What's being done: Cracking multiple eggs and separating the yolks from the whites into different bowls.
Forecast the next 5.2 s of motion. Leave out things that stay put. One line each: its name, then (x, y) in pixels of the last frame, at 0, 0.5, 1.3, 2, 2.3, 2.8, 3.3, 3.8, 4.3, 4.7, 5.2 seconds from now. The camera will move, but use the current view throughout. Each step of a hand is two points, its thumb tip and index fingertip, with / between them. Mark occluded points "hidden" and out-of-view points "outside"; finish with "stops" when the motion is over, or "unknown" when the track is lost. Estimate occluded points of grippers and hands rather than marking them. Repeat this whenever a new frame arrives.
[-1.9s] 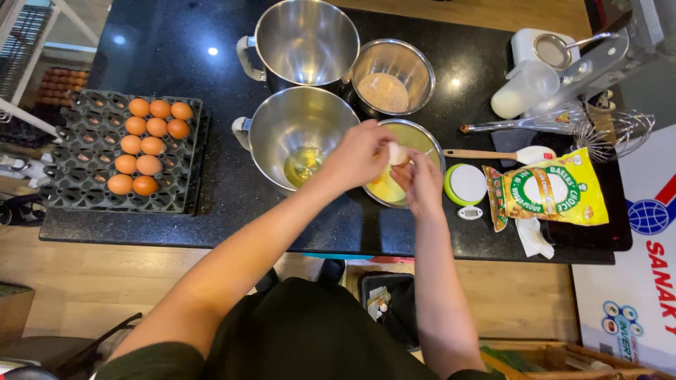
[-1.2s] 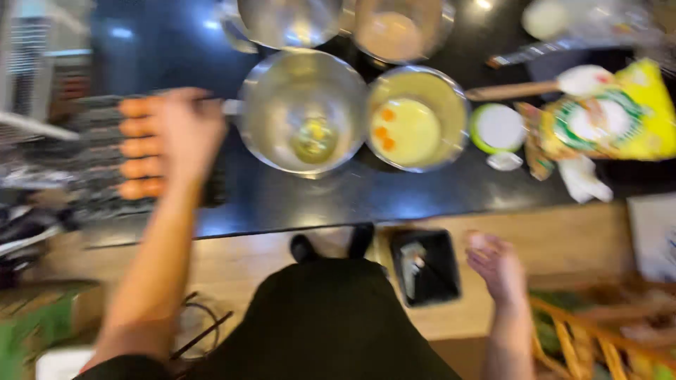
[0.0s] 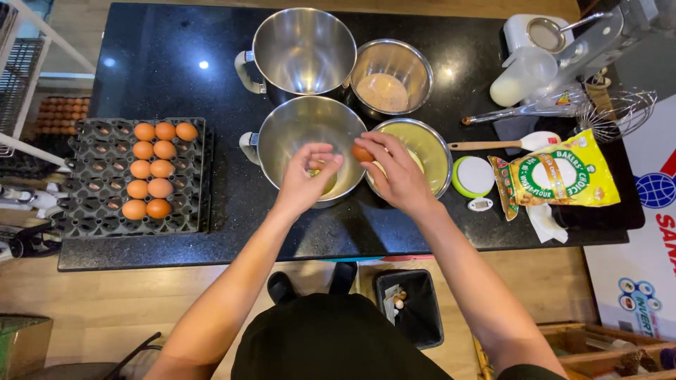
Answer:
brown egg: (363, 151) (360, 156) (335, 154) (337, 154) (340, 155) (341, 153) (342, 152) (336, 141) (342, 133) (359, 133) (338, 147)
left hand: (340, 163)/(331, 149) (337, 167)/(335, 147) (327, 160)/(323, 142) (329, 160)/(322, 144) (331, 159)/(322, 144) (334, 159)/(327, 144) (331, 157)/(325, 144) (320, 147)/(322, 129) (310, 145)/(314, 129) (305, 146)/(308, 129) (312, 149)/(312, 128)
right hand: (364, 168)/(359, 144) (361, 167)/(354, 142) (331, 164)/(333, 142) (332, 163)/(336, 140) (333, 163)/(339, 140) (339, 160)/(341, 140) (340, 158)/(341, 140) (348, 139)/(344, 122) (350, 132)/(345, 120) (353, 144)/(354, 119) (338, 157)/(338, 133)

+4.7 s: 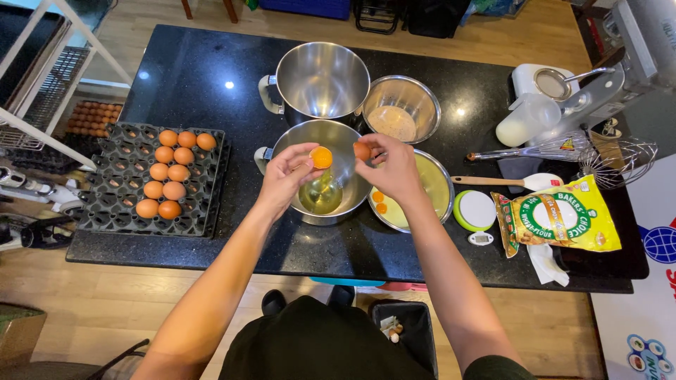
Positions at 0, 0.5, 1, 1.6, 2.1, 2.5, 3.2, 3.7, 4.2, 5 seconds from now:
brown egg: (362, 151) (342, 162) (342, 162) (349, 161) (355, 164) (341, 166) (373, 163) (409, 186) (414, 171) hidden
eggshell half: (321, 158) (323, 156) (317, 150) (331, 159) (322, 160) (323, 162) (315, 167) (332, 166) (411, 167) hidden
brown egg: (206, 141) (206, 141) (206, 141) (206, 141) (206, 141) (206, 141) (206, 141) (206, 141) (206, 141) (209, 124)
left hand: (313, 161)/(317, 146) (319, 163)/(320, 145) (318, 156)/(322, 137) (326, 165)/(327, 149) (317, 166)/(318, 150) (322, 165)/(324, 150) (314, 170)/(315, 158) (327, 169)/(330, 156) (412, 170)/(416, 157) (218, 134)/(202, 121)
right hand: (357, 163)/(360, 140) (342, 173)/(345, 152) (343, 172)/(347, 152) (344, 171)/(345, 146) (347, 175)/(346, 152) (337, 178)/(340, 156) (375, 175)/(381, 153) (401, 193)/(405, 176) (405, 183)/(424, 158) (454, 291)/(472, 276)

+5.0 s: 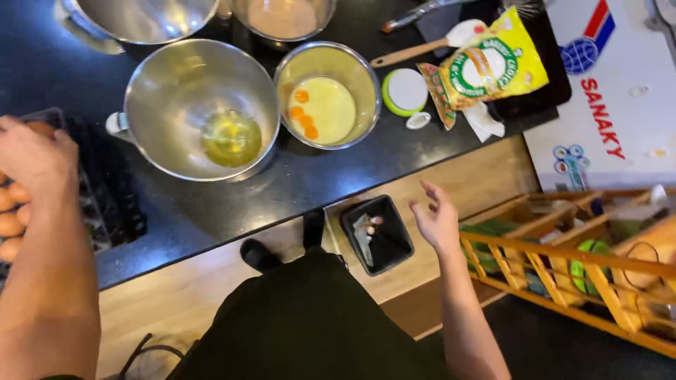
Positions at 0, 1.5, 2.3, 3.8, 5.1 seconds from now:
brown egg: (40, 131) (250, 127) (223, 141) (244, 104) (238, 114)
eggshell half: hidden hidden hidden (200, 128) (174, 129)
left hand: (63, 138)/(25, 131) (237, 152)/(224, 126) (217, 151)/(207, 129) (185, 137)/(186, 117) (188, 145)/(165, 114)
right hand: (412, 204)/(425, 182) (250, 143)/(234, 111) (214, 161)/(203, 132) (249, 110)/(237, 86) (250, 112)/(239, 97)

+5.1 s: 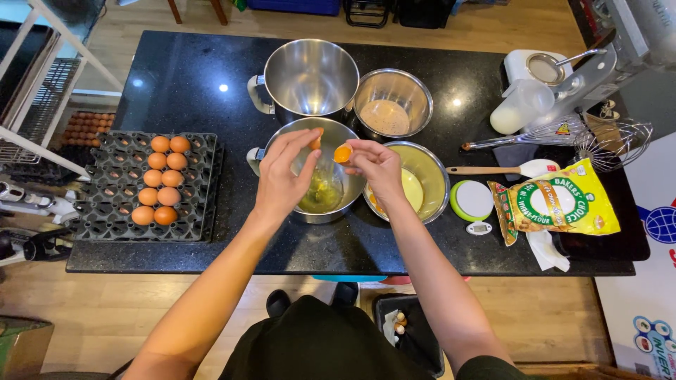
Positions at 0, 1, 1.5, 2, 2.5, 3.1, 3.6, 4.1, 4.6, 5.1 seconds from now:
brown egg: (343, 154) (346, 161) (337, 161) (392, 175) (333, 160) (405, 213) hidden hidden hidden hidden
eggshell half: (316, 141) (313, 151) (317, 153) (307, 163) (324, 151) (404, 214) hidden hidden hidden hidden
brown egg: (165, 215) (165, 215) (165, 215) (165, 215) (165, 215) (167, 204) (169, 197) (342, 167) (350, 164) (325, 164)
left hand: (317, 155)/(317, 131) (310, 159)/(305, 145) (321, 165)/(318, 145) (310, 169)/(307, 154) (319, 155)/(314, 145) (211, 199)/(195, 189) (178, 207)/(172, 200) (348, 187)/(334, 166) (326, 170)/(317, 164) (323, 178)/(322, 158)
right hand: (353, 154)/(349, 143) (343, 168)/(344, 153) (346, 158)/(340, 150) (387, 175)/(386, 169) (341, 167)/(344, 143) (410, 225)/(414, 199) (446, 291)/(454, 282) (342, 194)/(351, 165) (355, 186)/(352, 161) (334, 179)/(333, 160)

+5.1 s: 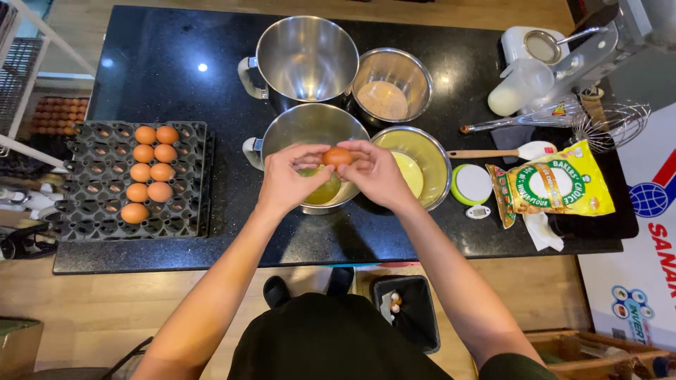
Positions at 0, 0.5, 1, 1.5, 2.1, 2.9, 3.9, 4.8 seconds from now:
brown egg: (338, 157) (332, 156) (337, 155) (337, 156) (337, 155) (334, 149) (332, 152) (340, 139)
left hand: (330, 168)/(327, 146) (324, 162)/(318, 146) (327, 162)/(323, 148) (327, 159)/(322, 146) (331, 163)/(328, 142) (325, 155)/(323, 136) (313, 143)/(314, 133) (312, 144)/(312, 124)
right hand: (340, 169)/(338, 147) (329, 168)/(327, 142) (334, 165)/(331, 145) (329, 165)/(333, 141) (336, 159)/(336, 142) (338, 149)/(335, 135) (342, 147)/(333, 134) (349, 137)/(345, 123)

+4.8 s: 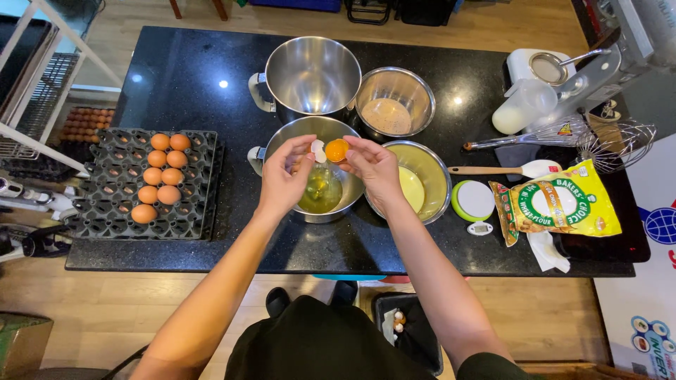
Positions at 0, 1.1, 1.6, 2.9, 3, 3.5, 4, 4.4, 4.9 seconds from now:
brown egg: (337, 151) (338, 150) (336, 152) (334, 156) (338, 154) (339, 160) (307, 195) (297, 199) (311, 183)
eggshell half: (318, 151) (311, 154) (310, 151) (315, 165) (310, 166) (310, 160) (285, 158) (279, 160) (286, 159)
left hand: (313, 156)/(314, 137) (302, 157)/(305, 142) (303, 157)/(305, 139) (310, 164)/(314, 152) (309, 166)/(313, 153) (309, 162)/(313, 147) (286, 161)/(288, 144) (280, 163)/(281, 147) (285, 162)/(287, 145)
right hand: (349, 151)/(346, 138) (333, 159)/(334, 142) (337, 161)/(341, 142) (343, 160)/(343, 144) (348, 158)/(347, 142) (345, 163)/(344, 149) (317, 197)/(306, 184) (306, 199)/(299, 189) (319, 179)/(312, 172)

